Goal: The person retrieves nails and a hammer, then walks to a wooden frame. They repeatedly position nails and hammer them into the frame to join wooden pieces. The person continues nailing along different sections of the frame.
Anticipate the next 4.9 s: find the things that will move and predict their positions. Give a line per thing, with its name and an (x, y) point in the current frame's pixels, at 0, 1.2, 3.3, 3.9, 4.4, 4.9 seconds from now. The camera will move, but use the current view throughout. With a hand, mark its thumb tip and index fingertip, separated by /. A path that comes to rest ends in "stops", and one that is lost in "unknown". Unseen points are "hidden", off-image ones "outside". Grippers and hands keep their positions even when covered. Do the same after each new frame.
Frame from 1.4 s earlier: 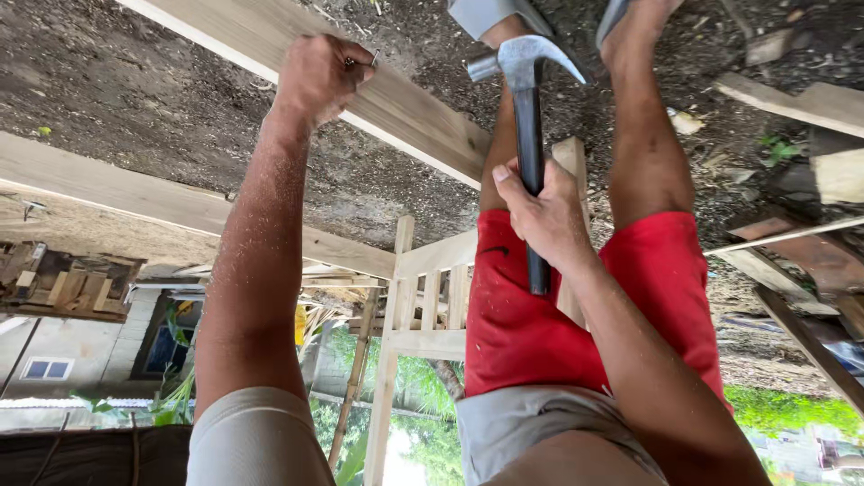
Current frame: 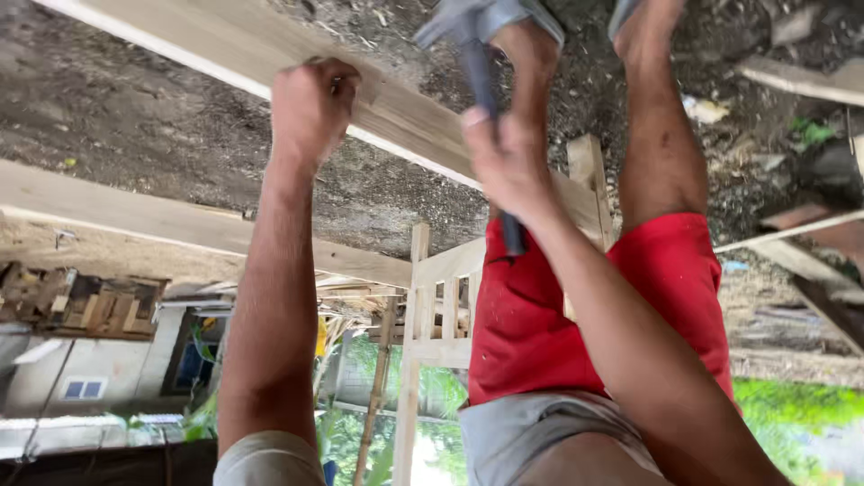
claw hammer with black handle: (486, 105) (520, 171) (657, 206) (687, 195) (569, 215) (641, 228)
left hand: (357, 59)/(357, 70) (509, 232)/(502, 172) (495, 156)/(495, 154) (450, 169)/(455, 178) (455, 161)/(458, 169) (622, 246)/(626, 221)
right hand: (479, 120)/(487, 150) (501, 229)/(502, 219) (654, 182)/(644, 190) (696, 175)/(665, 185) (550, 213)/(562, 232) (613, 259)/(616, 252)

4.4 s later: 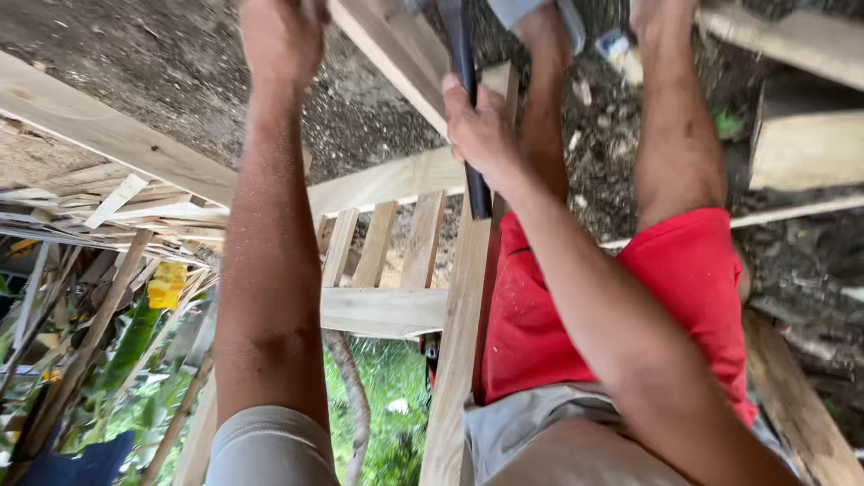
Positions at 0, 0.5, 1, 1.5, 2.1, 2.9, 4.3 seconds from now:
claw hammer with black handle: (463, 74) (559, 107) (632, 182) (661, 187) (564, 209) (642, 206) (580, 211)
steel nail: hidden hidden (574, 219) (570, 158) (501, 146) (502, 150) hidden
left hand: outside (524, 155)/(537, 119) (574, 236)/(575, 207) (568, 162)/(572, 157) (514, 143)/(514, 140) (519, 140)/(518, 140) (479, 134)/(459, 173)
right hand: (436, 64)/(448, 103) (510, 153)/(516, 148) (599, 212)/(605, 217) (628, 199)/(634, 194) (549, 223)/(548, 223) (621, 218)/(593, 214) (582, 198)/(567, 203)

